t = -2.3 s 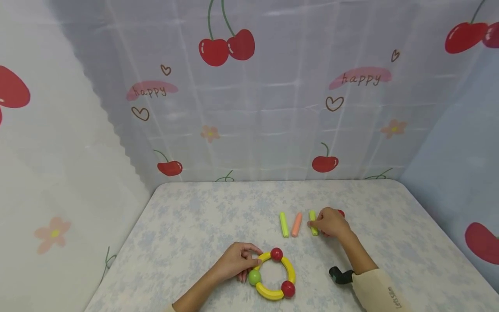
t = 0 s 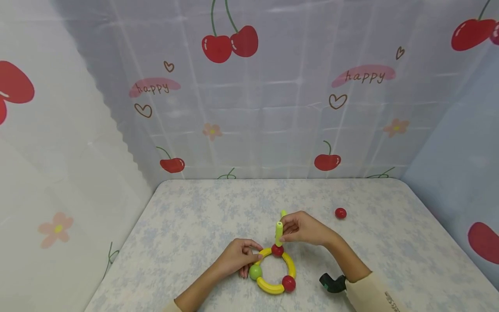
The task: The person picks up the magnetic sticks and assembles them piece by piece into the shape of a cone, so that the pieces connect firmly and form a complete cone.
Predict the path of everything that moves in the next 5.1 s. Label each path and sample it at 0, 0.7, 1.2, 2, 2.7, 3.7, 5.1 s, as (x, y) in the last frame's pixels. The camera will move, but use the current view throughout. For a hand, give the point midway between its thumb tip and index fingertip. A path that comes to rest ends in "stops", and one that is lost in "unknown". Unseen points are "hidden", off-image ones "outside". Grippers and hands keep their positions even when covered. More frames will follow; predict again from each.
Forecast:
lime green magnetic stick: (279, 234) (279, 237) (278, 237) (296, 245) (299, 250) (297, 270) (297, 271)
left hand: (266, 254) (266, 255) (261, 263) (263, 250) (258, 264) (268, 250) (265, 254)
right hand: (282, 239) (282, 242) (281, 249) (295, 258) (297, 263) (301, 281) (303, 226)

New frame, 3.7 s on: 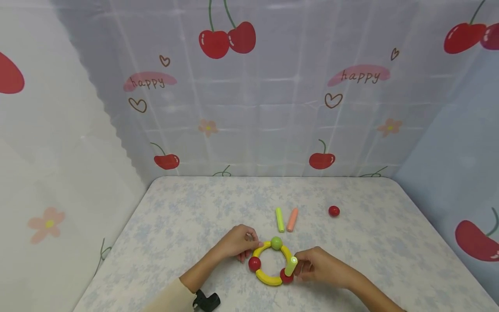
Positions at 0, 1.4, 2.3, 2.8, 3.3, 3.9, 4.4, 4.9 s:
salmon pink magnetic stick: (292, 219) (294, 220) (294, 217) (287, 222) (281, 231) stops
right hand: (295, 277) (297, 223) (297, 221) (289, 226) (284, 235) (280, 236) (283, 240) (281, 244)

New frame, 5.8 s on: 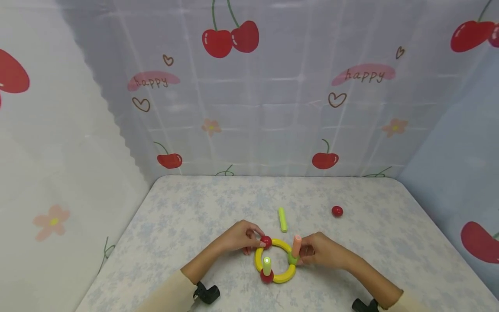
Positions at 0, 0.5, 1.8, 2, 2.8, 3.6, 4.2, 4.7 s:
lime green magnetic stick: (267, 266) (255, 259) stops
salmon pink magnetic stick: (296, 246) (294, 258) stops
lime green magnetic stick: (282, 219) (282, 219) (283, 219) (284, 219) (289, 220) (280, 222) (276, 227) (276, 228)
right hand: (298, 260) (298, 271) (287, 226) (290, 227) (293, 228) (284, 231) (281, 236) (280, 236)

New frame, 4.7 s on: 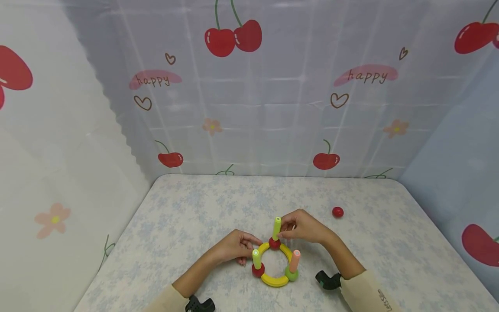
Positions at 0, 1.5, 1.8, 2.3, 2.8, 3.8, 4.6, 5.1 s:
red magnetic ball: (338, 211) (338, 211) (338, 211) (338, 211) (337, 212) (336, 213) (314, 212) (300, 212)
right hand: (281, 237) (277, 239) (277, 239) (284, 232) (315, 201) (334, 212) (313, 211) (301, 212)

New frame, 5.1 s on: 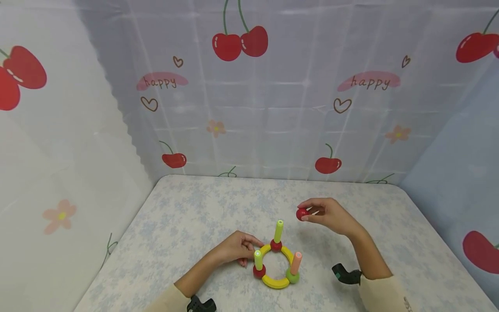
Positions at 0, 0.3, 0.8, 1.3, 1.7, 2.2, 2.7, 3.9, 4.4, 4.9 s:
lime green magnetic stick: (258, 260) (258, 260) (258, 260) (258, 260) (258, 260) (258, 260) (260, 262) (265, 252) stops
lime green magnetic stick: (278, 231) (278, 231) (278, 231) (278, 231) (278, 231) (278, 231) (279, 233) (276, 240) (276, 242) (276, 244)
red magnetic ball: (302, 214) (296, 214) (286, 214) (284, 216) (283, 217) (283, 217) (282, 218) (277, 230) (273, 234) (273, 236)
right hand: (303, 215) (297, 214) (288, 216) (285, 217) (284, 218) (285, 219) (285, 219) (280, 230) (277, 235) (281, 229)

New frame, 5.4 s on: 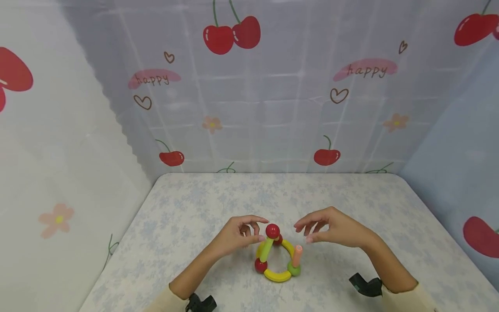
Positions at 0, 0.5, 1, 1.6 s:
salmon pink magnetic stick: (297, 256) (295, 255) (290, 251) (287, 251)
right hand: (301, 232) (296, 252) (288, 248) (284, 247)

